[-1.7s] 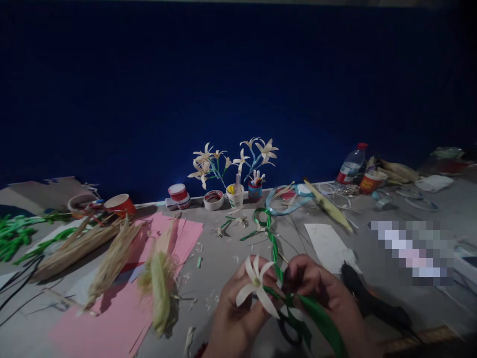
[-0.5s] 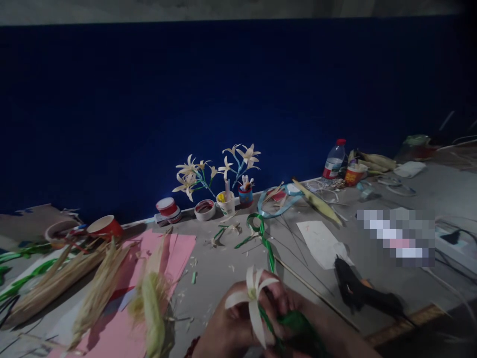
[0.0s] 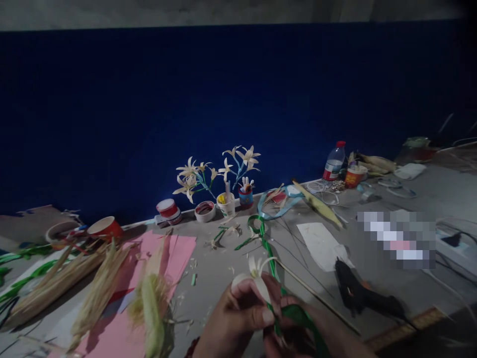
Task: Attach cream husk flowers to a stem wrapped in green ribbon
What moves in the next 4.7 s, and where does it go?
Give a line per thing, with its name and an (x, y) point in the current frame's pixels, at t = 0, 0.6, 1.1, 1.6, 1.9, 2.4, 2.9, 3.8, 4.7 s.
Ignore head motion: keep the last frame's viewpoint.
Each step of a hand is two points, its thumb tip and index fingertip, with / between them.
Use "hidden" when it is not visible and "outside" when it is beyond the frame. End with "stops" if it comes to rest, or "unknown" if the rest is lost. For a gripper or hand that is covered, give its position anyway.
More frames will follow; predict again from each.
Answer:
cream husk flower with green ribbon-wrapped stem: (267, 298) (262, 283) (257, 272) (255, 270) (257, 273) (261, 275) (261, 276) (259, 280) (257, 280)
left hand: (276, 318)/(274, 315) (270, 300)/(265, 297) (264, 279)/(256, 284) (261, 279)/(253, 283) (264, 281)/(256, 286) (268, 287)/(260, 292) (268, 291)/(260, 295) (270, 291)/(264, 295) (266, 290)/(259, 294)
right hand: (272, 312)/(269, 328) (281, 303)/(278, 312) (276, 286)/(273, 290) (268, 291)/(270, 294) (274, 283)/(273, 289) (274, 285)/(281, 299) (274, 291)/(282, 302) (273, 293)/(269, 291) (271, 294)/(275, 295)

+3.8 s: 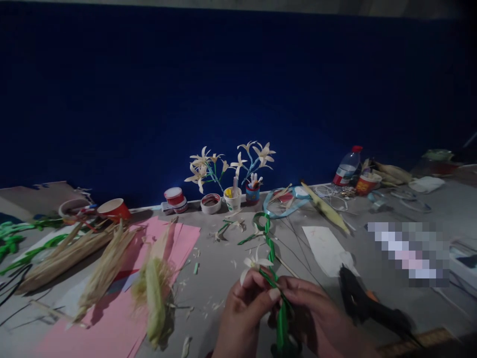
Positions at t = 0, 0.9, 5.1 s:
left hand: (279, 291)/(271, 293) (275, 288)/(266, 292) (284, 298)/(281, 297)
right hand: (282, 292)/(277, 290) (279, 293)/(282, 294) (288, 296)/(286, 306)

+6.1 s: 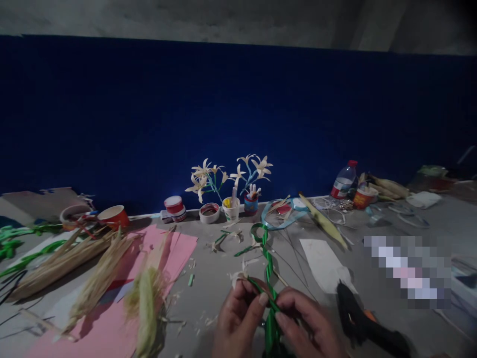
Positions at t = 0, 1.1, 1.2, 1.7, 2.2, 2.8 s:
right hand: (281, 314)/(280, 321) (280, 309)/(282, 325) (280, 303)/(285, 327) (392, 333)/(375, 303) (388, 342)/(362, 308) (378, 326)/(358, 301)

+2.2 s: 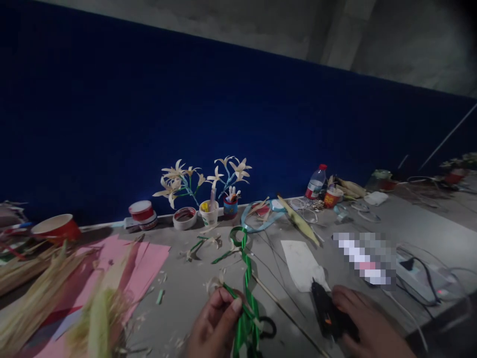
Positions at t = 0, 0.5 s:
right hand: (352, 328)/(330, 300) (344, 315)/(327, 294)

